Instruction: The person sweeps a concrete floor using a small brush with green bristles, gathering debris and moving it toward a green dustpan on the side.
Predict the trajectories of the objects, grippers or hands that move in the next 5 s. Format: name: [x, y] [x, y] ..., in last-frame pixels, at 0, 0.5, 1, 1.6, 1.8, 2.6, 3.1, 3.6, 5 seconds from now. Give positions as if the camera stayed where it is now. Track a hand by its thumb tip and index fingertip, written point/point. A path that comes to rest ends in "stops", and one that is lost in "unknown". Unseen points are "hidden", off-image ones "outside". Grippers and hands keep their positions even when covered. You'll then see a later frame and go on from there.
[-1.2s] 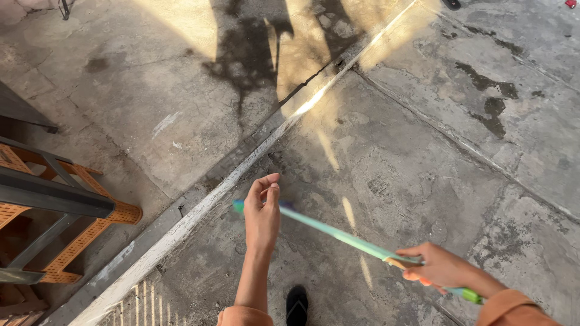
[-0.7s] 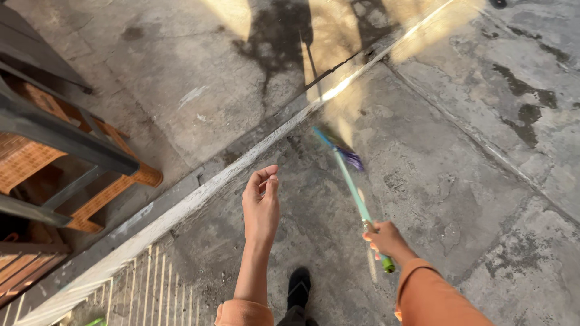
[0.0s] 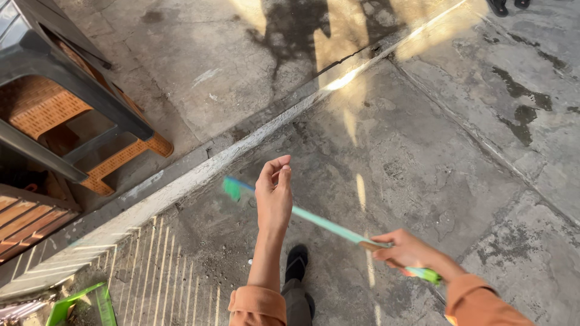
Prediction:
green-handled broom with green and purple bristles: [324, 224] [420, 205] [299, 248] [320, 277] [354, 272] [226, 321] outside outside outside
left hand: [285, 167]/[289, 161] [267, 193]/[271, 185] [211, 216]/[219, 207] [151, 248]/[163, 237] [134, 260]/[149, 247] [119, 284]/[135, 269] [135, 302]/[150, 287] outside outside
right hand: [375, 257]/[367, 242] [440, 245]/[443, 250] [317, 299]/[322, 294] outside/[360, 321] outside/[365, 325] outside outside outside outside

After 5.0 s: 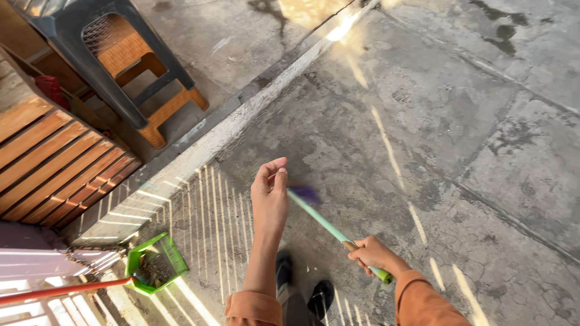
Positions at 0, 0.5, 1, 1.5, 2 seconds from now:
green-handled broom with green and purple bristles: [326, 225] [406, 229] [367, 241] [294, 267] [399, 263]
left hand: [281, 169]/[285, 163] [268, 182]/[273, 174] [240, 201]/[247, 192] [207, 222]/[216, 213] [209, 225]/[219, 215]
right hand: [351, 259]/[350, 247] [437, 273]/[436, 261] [367, 274]/[368, 277] [326, 308]/[327, 296] [389, 304]/[393, 306]

